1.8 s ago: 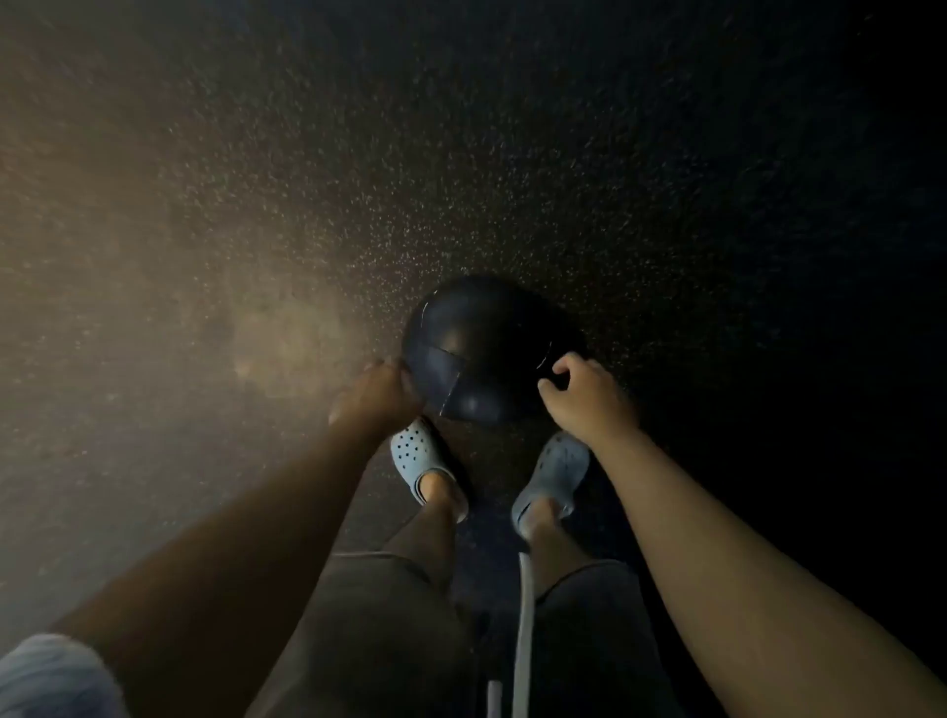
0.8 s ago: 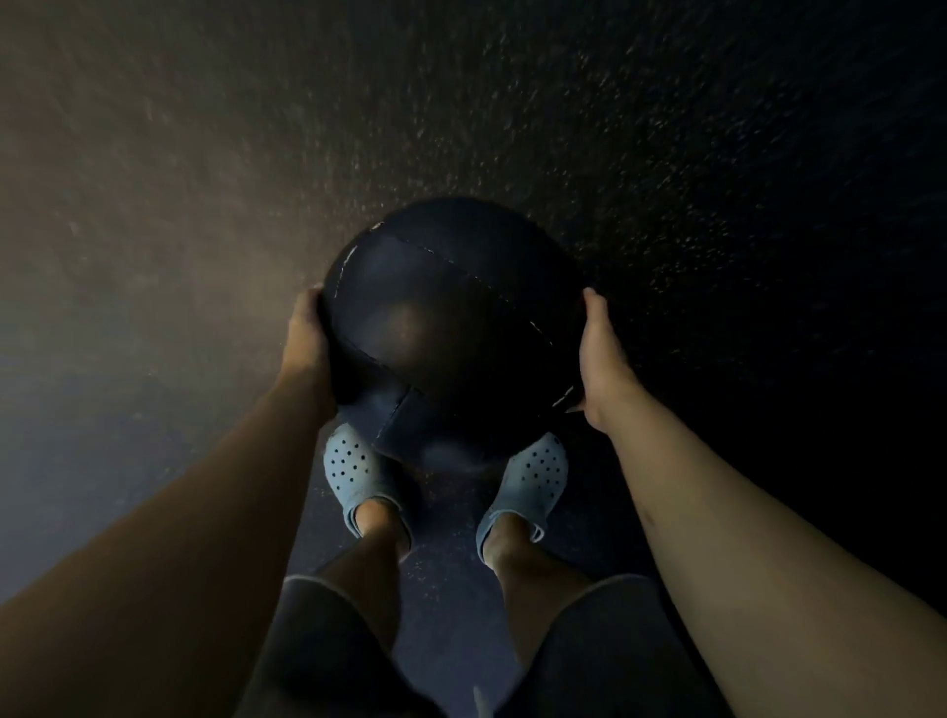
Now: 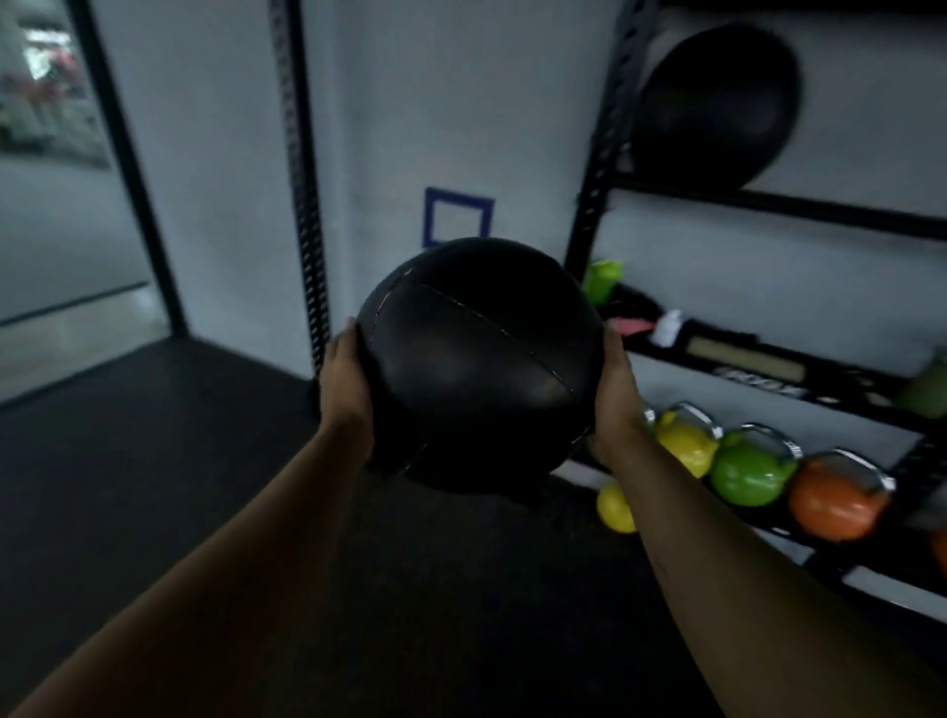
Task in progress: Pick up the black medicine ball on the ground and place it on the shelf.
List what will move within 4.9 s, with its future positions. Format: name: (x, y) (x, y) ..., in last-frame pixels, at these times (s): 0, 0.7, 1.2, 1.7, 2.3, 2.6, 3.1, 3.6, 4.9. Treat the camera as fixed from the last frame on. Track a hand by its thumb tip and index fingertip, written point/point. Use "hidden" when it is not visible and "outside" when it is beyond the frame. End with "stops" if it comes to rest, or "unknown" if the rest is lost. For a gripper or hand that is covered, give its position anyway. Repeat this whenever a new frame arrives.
black stitched medicine ball: (479, 366) (893, 242) outside (924, 123) (871, 151) (866, 152) (858, 142) stops
left hand: (353, 312)/(377, 332) (831, 158)/(799, 167) (914, 69)/(854, 86) (918, 64)/(861, 68) (898, 93)/(861, 77) (883, 98)/(857, 78) outside outside outside
right hand: (603, 319)/(574, 336) outside outside outside outside outside outside outside outside

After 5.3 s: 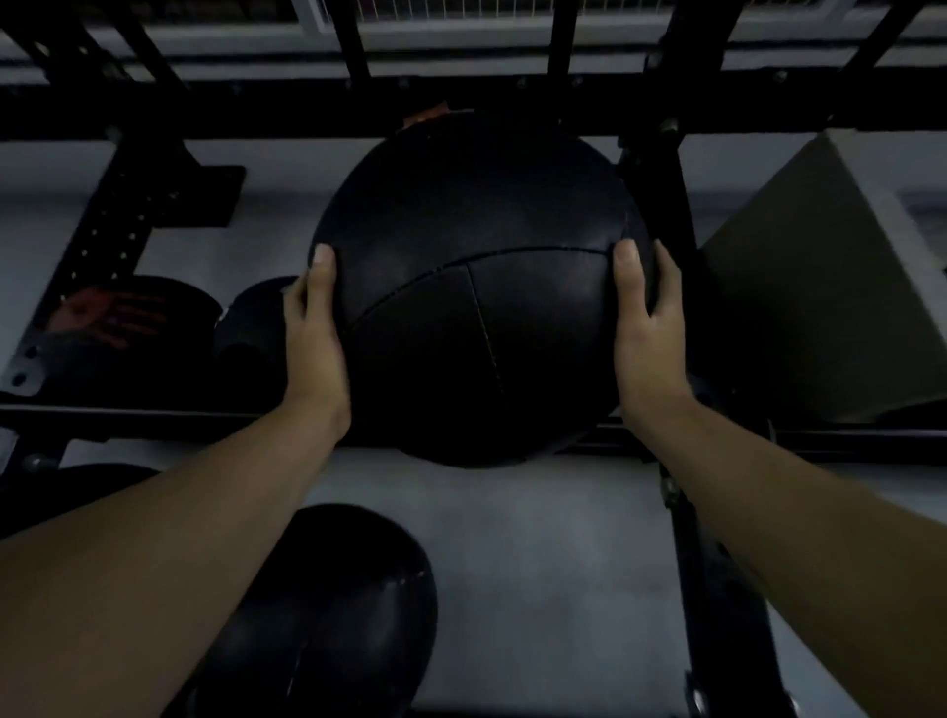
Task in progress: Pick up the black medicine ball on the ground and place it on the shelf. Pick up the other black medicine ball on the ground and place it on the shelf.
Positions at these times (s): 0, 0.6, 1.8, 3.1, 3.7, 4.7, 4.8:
large black wall ball with orange tag: (479, 289) (561, 526) (571, 625) hidden hidden hidden hidden
left hand: (329, 254)/(349, 267) (351, 466)/(361, 456) (520, 540)/(492, 509) unknown
right hand: (623, 247)/(653, 236) (795, 505)/(782, 469) (645, 559)/(643, 517) unknown

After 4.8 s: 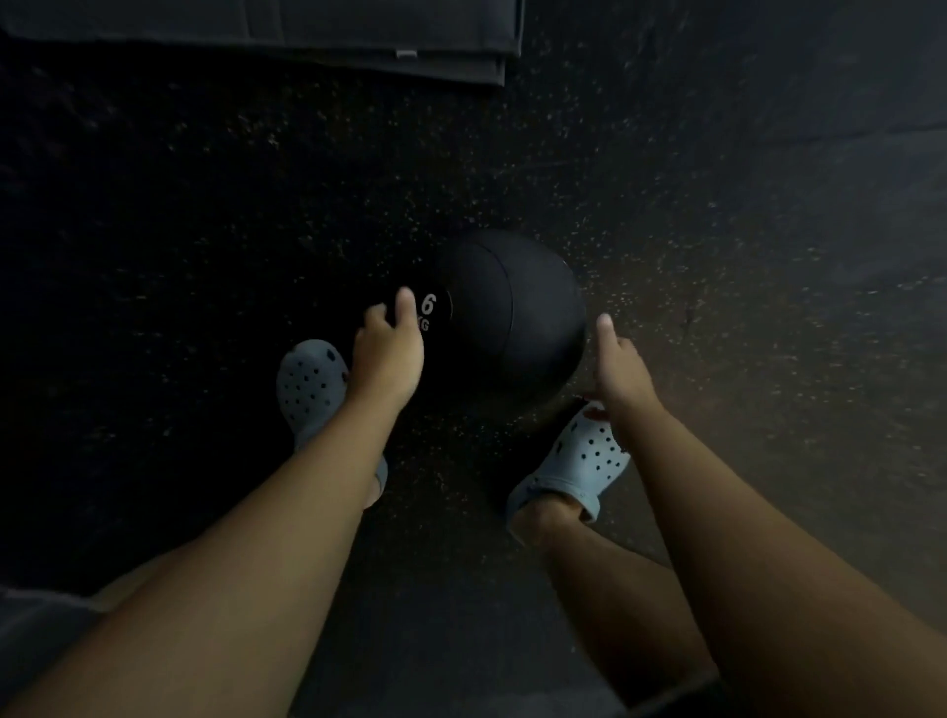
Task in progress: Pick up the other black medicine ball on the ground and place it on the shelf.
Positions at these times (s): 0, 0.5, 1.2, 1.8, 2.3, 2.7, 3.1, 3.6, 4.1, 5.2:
left hand: (412, 286)/(397, 301) (437, 233)/(464, 273) unknown
right hand: (597, 310)/(594, 336) (587, 268)/(556, 292) unknown

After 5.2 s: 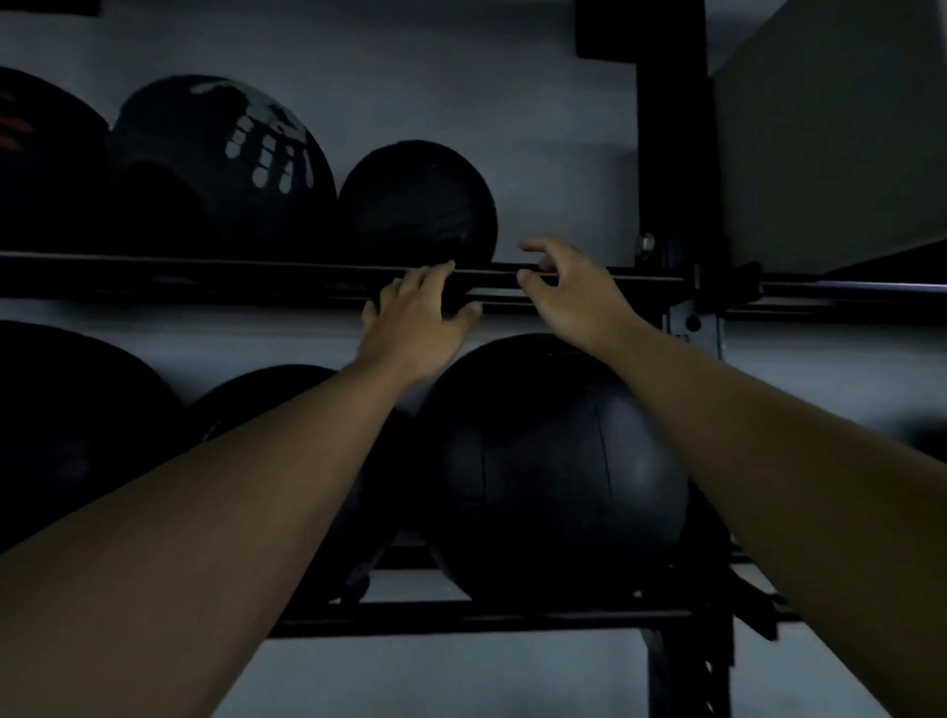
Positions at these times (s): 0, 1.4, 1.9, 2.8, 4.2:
large black wall ball with orange tag: (550, 474) (550, 472) (544, 474) (464, 456) (464, 456)
left hand: (481, 304)/(452, 265) (518, 406)/(461, 372) (519, 400)/(466, 368) (249, 362)/(207, 355) (230, 398)/(211, 378)
right hand: (523, 275)/(522, 251) (615, 378)/(638, 368) (610, 382)/(629, 369) (301, 370)/(344, 363) (285, 379)/(332, 367)

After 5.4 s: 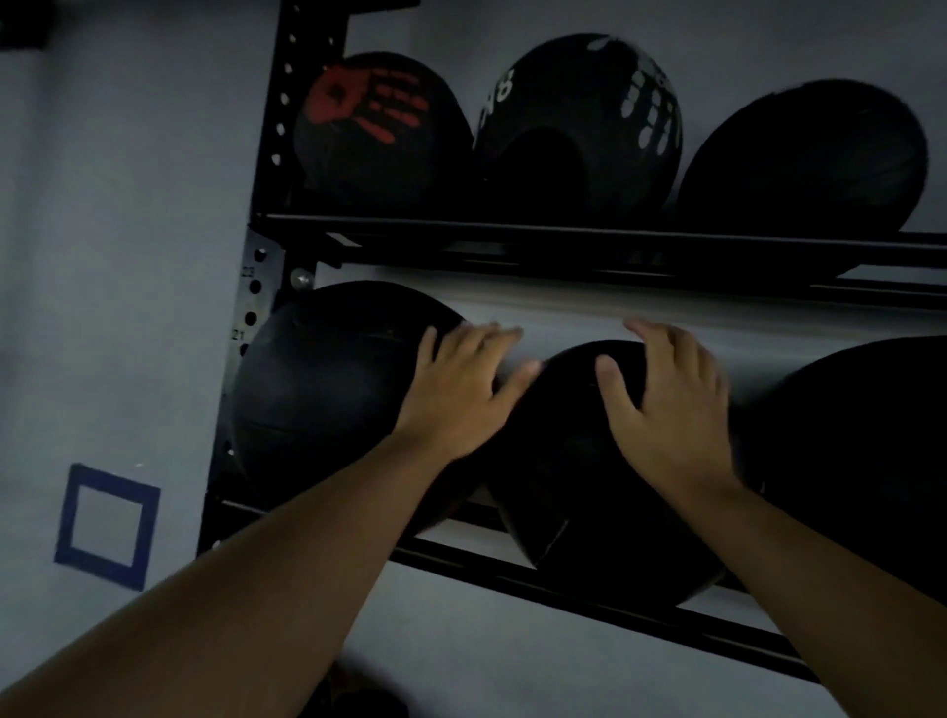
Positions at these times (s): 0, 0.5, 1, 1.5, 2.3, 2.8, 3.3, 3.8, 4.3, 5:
left hand: (517, 348)/(503, 315) (339, 302)/(298, 292) (316, 309)/(308, 283) (370, 274)/(372, 263) (832, 92)/(805, 73) (813, 95)/(791, 76) (787, 105)/(764, 75) (556, 70)/(533, 48) (548, 79)/(547, 46) (326, 77)/(332, 61)
right hand: (591, 353)/(614, 323) (405, 297)/(448, 298) (387, 317)/(439, 305) (441, 279)/(460, 289) (905, 84)/(912, 113) (878, 64)/(866, 86) (842, 57)/(851, 55) (581, 66)/(614, 36) (587, 71)/(618, 44) (357, 79)/(386, 54)

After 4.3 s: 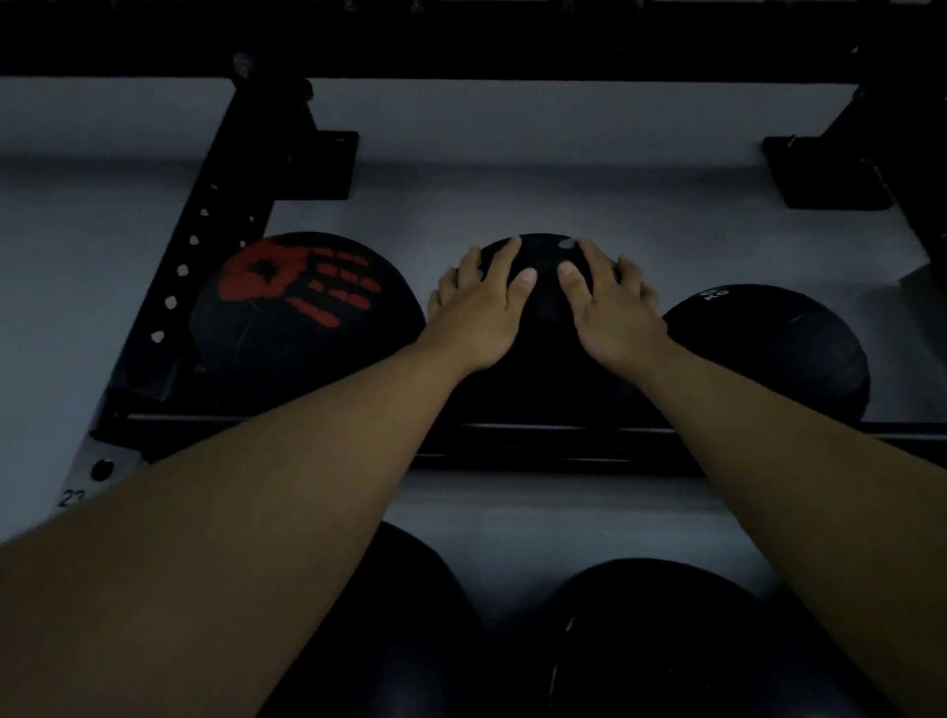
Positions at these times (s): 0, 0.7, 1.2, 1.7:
left hand: (527, 270)/(515, 240) (253, 251)/(261, 236) (245, 269)/(254, 240) (246, 323)/(247, 271)
right hand: (567, 265)/(584, 244) (297, 255)/(333, 234) (288, 272)/(333, 242) (301, 281)/(345, 259)

